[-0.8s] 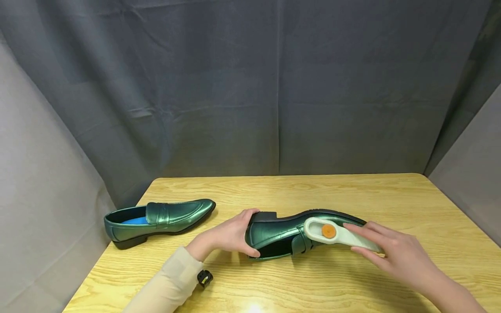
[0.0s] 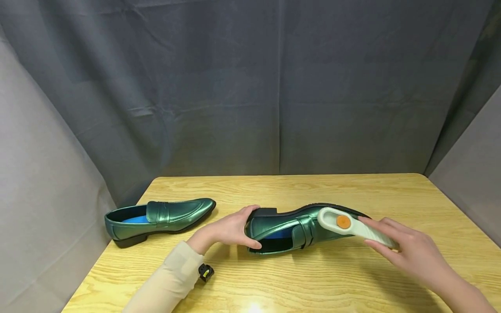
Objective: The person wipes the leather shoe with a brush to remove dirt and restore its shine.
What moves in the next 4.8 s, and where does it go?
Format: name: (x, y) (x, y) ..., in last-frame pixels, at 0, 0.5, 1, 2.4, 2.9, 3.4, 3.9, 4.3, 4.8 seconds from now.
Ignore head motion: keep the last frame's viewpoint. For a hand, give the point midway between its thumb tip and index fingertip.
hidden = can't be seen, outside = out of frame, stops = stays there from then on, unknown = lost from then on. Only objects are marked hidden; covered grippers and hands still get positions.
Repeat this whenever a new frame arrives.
green leather loafer: (305, 228) (307, 226) (307, 226) (308, 226) (308, 225) (308, 225) (310, 234) (315, 246) (317, 244)
pale green shoe brush with orange button: (355, 226) (392, 217) (372, 233) (388, 206) (372, 205) (361, 202) (366, 201) stops
right hand: (367, 231) (401, 220) (383, 234) (398, 208) (383, 208) (372, 206) (377, 204) stops

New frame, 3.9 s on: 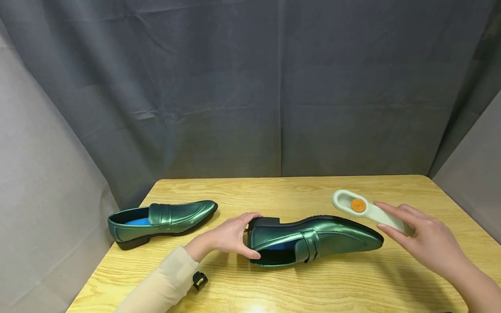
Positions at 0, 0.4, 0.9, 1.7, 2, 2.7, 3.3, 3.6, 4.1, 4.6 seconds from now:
green leather loafer: (312, 241) (316, 253) (318, 252) (318, 240) (311, 238) (305, 241) (304, 240) (303, 231) (316, 208) (326, 197)
pale green shoe brush with orange button: (369, 211) (371, 211) (373, 210) (377, 211) (377, 212) (373, 215) (369, 223) (372, 224) (381, 226) (383, 227)
left hand: (269, 232) (269, 238) (272, 236) (275, 221) (273, 222) (273, 226) (263, 242) (269, 235) (287, 213) (304, 203)
right hand: (381, 215) (382, 214) (385, 213) (388, 215) (388, 214) (384, 218) (379, 225) (382, 227) (392, 229) (393, 230)

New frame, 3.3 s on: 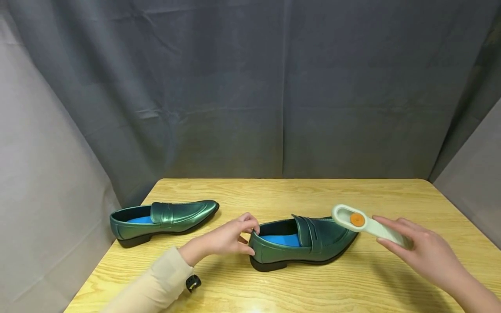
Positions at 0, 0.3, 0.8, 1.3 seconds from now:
green leather loafer: (305, 242) (304, 232) (317, 210) (327, 199)
pale green shoe brush with orange button: (369, 226) (373, 227) (382, 229) (383, 230)
left hand: (264, 242) (270, 236) (288, 214) (305, 205)
right hand: (380, 228) (383, 230) (392, 232) (394, 234)

